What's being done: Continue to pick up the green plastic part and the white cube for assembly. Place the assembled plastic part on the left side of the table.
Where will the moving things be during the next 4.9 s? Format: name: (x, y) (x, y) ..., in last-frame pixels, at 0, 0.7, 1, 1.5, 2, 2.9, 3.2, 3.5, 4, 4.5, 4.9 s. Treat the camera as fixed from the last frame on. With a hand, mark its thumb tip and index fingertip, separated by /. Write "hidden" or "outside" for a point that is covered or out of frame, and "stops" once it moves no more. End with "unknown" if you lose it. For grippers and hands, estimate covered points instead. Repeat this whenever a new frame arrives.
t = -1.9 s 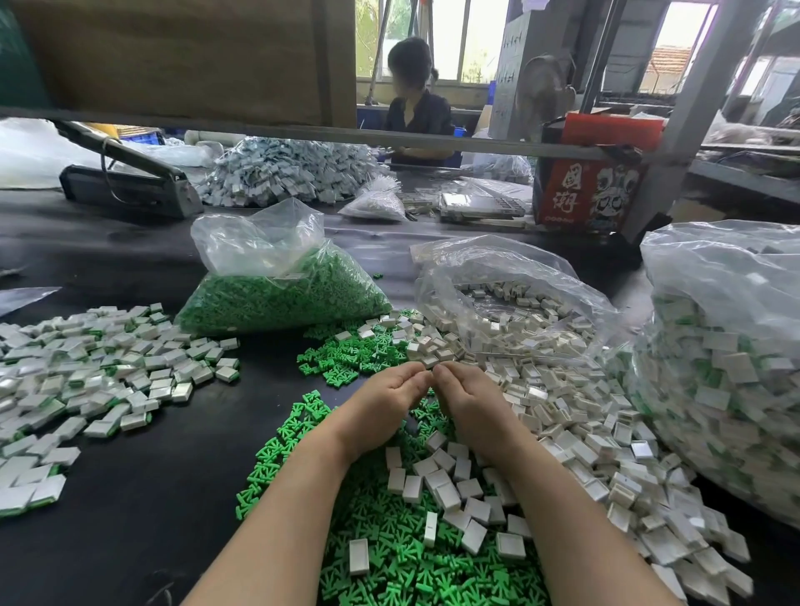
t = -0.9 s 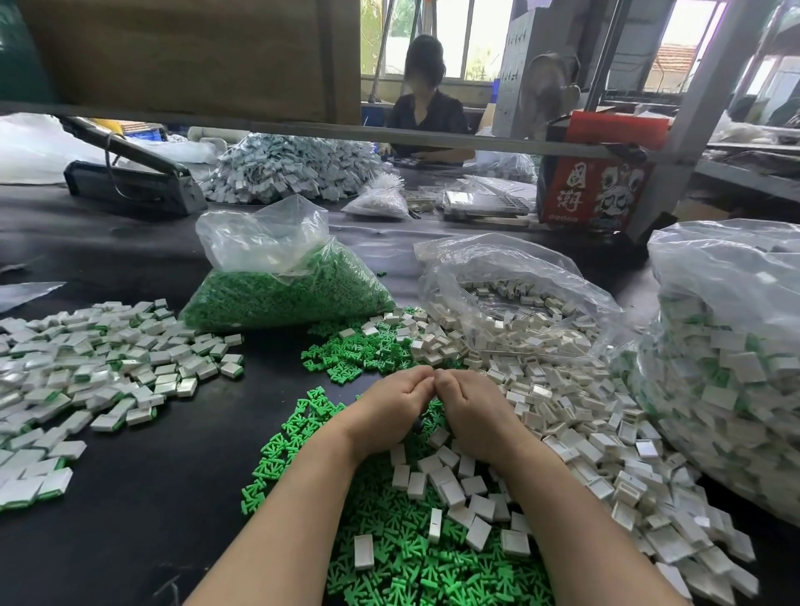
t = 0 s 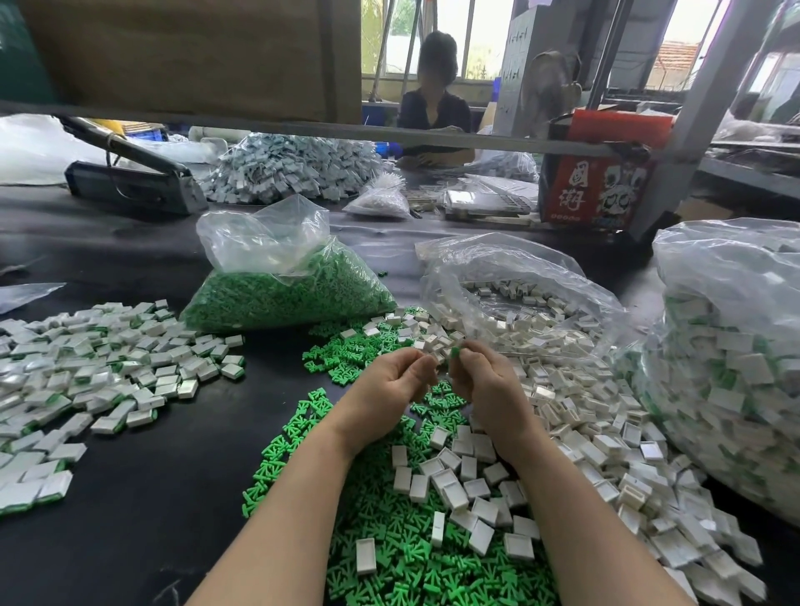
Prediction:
small white cube with green insert: (452, 356) (438, 358) (438, 355) (440, 357) (440, 362) hidden hidden hidden (439, 353) (441, 359) (435, 364)
left hand: (438, 359)/(438, 384) (423, 351)/(435, 376) (430, 355)/(439, 382) (436, 356)/(446, 377) (440, 372)/(445, 392) (440, 371)/(448, 396) (440, 373)/(446, 398) (441, 371)/(452, 395) (428, 351)/(441, 371) (435, 352)/(443, 378) (440, 367)/(434, 399)
right hand: (461, 353)/(453, 371) (449, 349)/(447, 337) (448, 348)/(449, 343) (447, 349)/(447, 350) (442, 360)/(435, 380) (446, 358)/(443, 392) (447, 359)/(447, 396) (444, 356)/(444, 392) (468, 339)/(445, 346) (445, 350)/(445, 346) (431, 377)/(439, 365)

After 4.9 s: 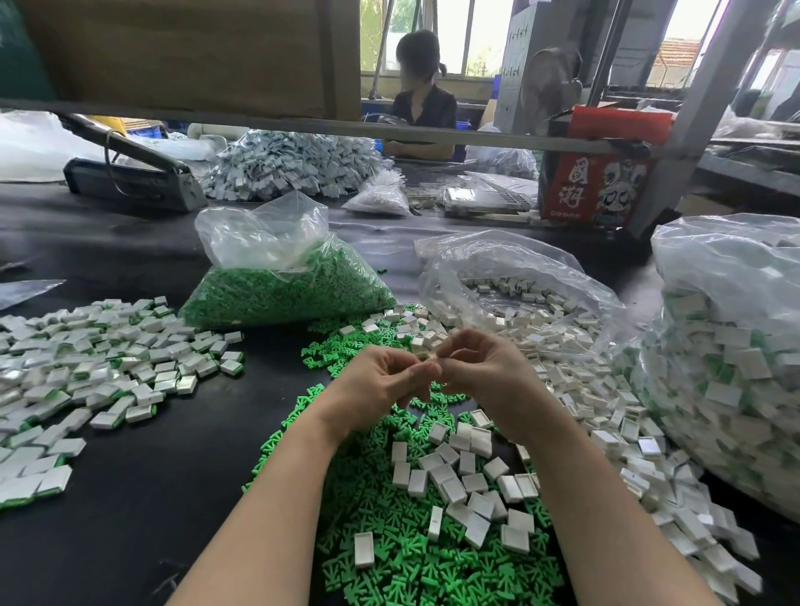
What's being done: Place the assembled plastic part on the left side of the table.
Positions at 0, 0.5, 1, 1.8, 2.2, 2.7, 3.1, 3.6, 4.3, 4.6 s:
small white cube with green insert: (434, 360) outside hidden hidden hidden hidden hidden hidden hidden hidden
small white plastic cube: hidden hidden hidden (414, 346) (405, 334) (403, 328) (409, 325) (421, 333) (424, 335) (428, 337)
left hand: (438, 362)/(432, 394) (372, 310)/(393, 362) (416, 348)/(414, 363) (413, 348)/(415, 339) (405, 352)/(410, 322) (393, 325)/(405, 326) (399, 326)/(412, 321) (433, 342)/(431, 341) (434, 342)/(437, 343) (430, 345)/(440, 350)
right hand: (429, 372)/(437, 360) (375, 570)/(357, 558) (453, 371)/(441, 364) (429, 380)/(427, 356) (432, 397)/(432, 390) (434, 353)/(437, 338) (440, 343)/(434, 325) (450, 330)/(443, 319) (437, 336)/(436, 323) (441, 338)/(439, 327)

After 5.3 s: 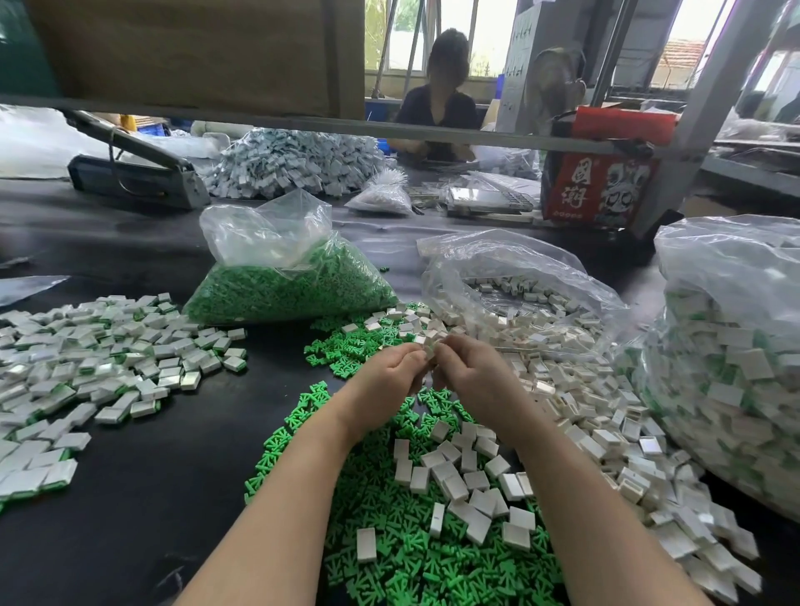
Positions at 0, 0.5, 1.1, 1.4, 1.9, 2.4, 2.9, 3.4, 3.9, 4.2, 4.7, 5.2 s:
left hand: (423, 351)/(430, 376) (432, 362)/(441, 388) (434, 366)/(446, 383) (442, 361)/(448, 389) (433, 367)/(414, 387) (436, 367)/(444, 396) (437, 363)/(446, 380) (425, 353)/(438, 373) (429, 352)/(436, 374) (430, 354)/(444, 368) (427, 355)/(438, 374) (430, 356)/(450, 367)
right hand: (433, 348)/(427, 365) (428, 344)/(419, 387) (435, 348)/(434, 398) (444, 348)/(437, 386) (436, 353)/(449, 388) (431, 349)/(437, 403) (440, 336)/(431, 391) (440, 339)/(439, 363) (437, 342)/(432, 361) (441, 341)/(436, 362) (437, 342)/(442, 365) (435, 346)/(440, 374)

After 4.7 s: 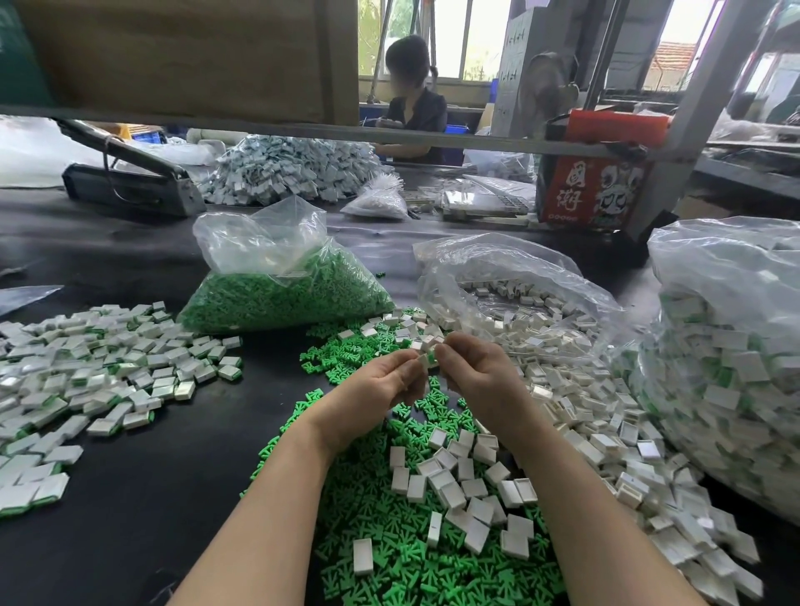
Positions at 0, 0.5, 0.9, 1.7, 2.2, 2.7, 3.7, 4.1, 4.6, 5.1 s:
small white plastic cube: (425, 357) (429, 359) hidden hidden hidden (437, 375) (441, 359) (443, 353) stops
small green plastic part: (431, 357) (433, 358) hidden hidden hidden hidden hidden (449, 353) (445, 353) hidden
left hand: (424, 362)/(435, 380) (427, 363)/(447, 373) (426, 365)/(441, 383) (434, 371)/(451, 394) (438, 375)/(452, 400) (438, 373)/(441, 395) (434, 372)/(455, 390) (436, 359)/(453, 372) stops
right hand: (434, 348)/(439, 371) (432, 352)/(438, 380) (427, 352)/(423, 393) (432, 358)/(436, 409) (435, 360)/(437, 412) (438, 358)/(447, 397) (427, 356)/(430, 401) (457, 336)/(451, 375) (450, 333)/(442, 379) (434, 345)/(433, 364)

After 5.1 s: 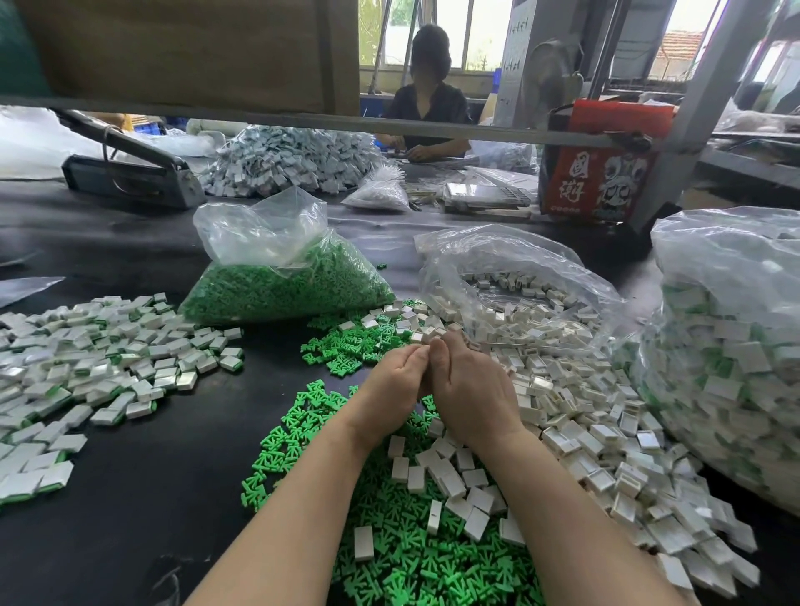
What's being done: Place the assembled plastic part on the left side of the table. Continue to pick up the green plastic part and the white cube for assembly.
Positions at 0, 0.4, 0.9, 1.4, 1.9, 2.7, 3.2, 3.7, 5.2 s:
small white plastic cube: (442, 342) (442, 340) (442, 338) hidden hidden hidden hidden (416, 327) (249, 342)
small green plastic part: hidden hidden hidden hidden hidden hidden hidden (415, 316) (250, 348)
left hand: (430, 349)/(456, 366) (434, 349)/(457, 366) (432, 332)/(451, 345) (436, 329)/(452, 326) (430, 339)/(446, 341) (440, 343)/(446, 348) (443, 340)/(447, 344) (410, 324)/(414, 320) (402, 377)/(403, 367)
right hand: (433, 336)/(433, 355) (446, 337)/(440, 367) (467, 316)/(439, 363) (444, 318)/(413, 358) (432, 326)/(414, 359) (426, 337)/(422, 364) (430, 334)/(420, 363) (442, 324)/(427, 359) (455, 371)/(457, 363)

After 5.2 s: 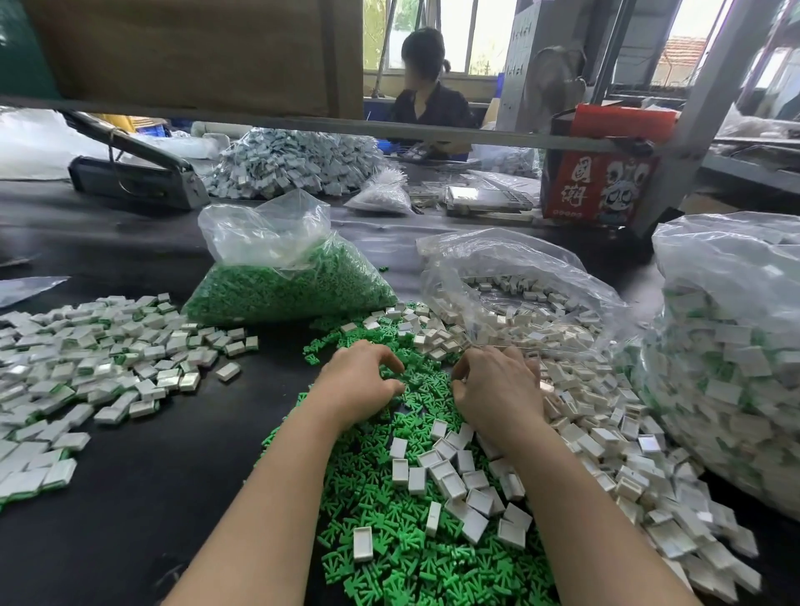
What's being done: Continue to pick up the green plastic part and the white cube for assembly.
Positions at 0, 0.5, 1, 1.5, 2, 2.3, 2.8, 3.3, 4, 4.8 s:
small white plastic cube: hidden hidden hidden (404, 365) (412, 347) (408, 343) (412, 341) (421, 335) (425, 336) (429, 336)
small green plastic part: hidden hidden hidden (437, 361) (440, 344) (447, 334) (442, 334) stops
left hand: (404, 379)/(404, 369) (408, 378)/(398, 341) (411, 370)/(419, 342) (416, 366)/(411, 365) (425, 364)/(422, 328) (426, 357)/(423, 329) (438, 354)/(429, 339) (429, 334)/(426, 324) (429, 338)/(425, 334) (429, 342)/(425, 337)
right hand: (456, 373)/(459, 365) (454, 375)/(441, 366) (440, 368)/(437, 362) (440, 356)/(440, 349) (439, 345)/(441, 343) (450, 342)/(445, 330) (448, 338)/(447, 331) (450, 340)/(446, 329) (445, 336)/(447, 328) (440, 337)/(442, 329)

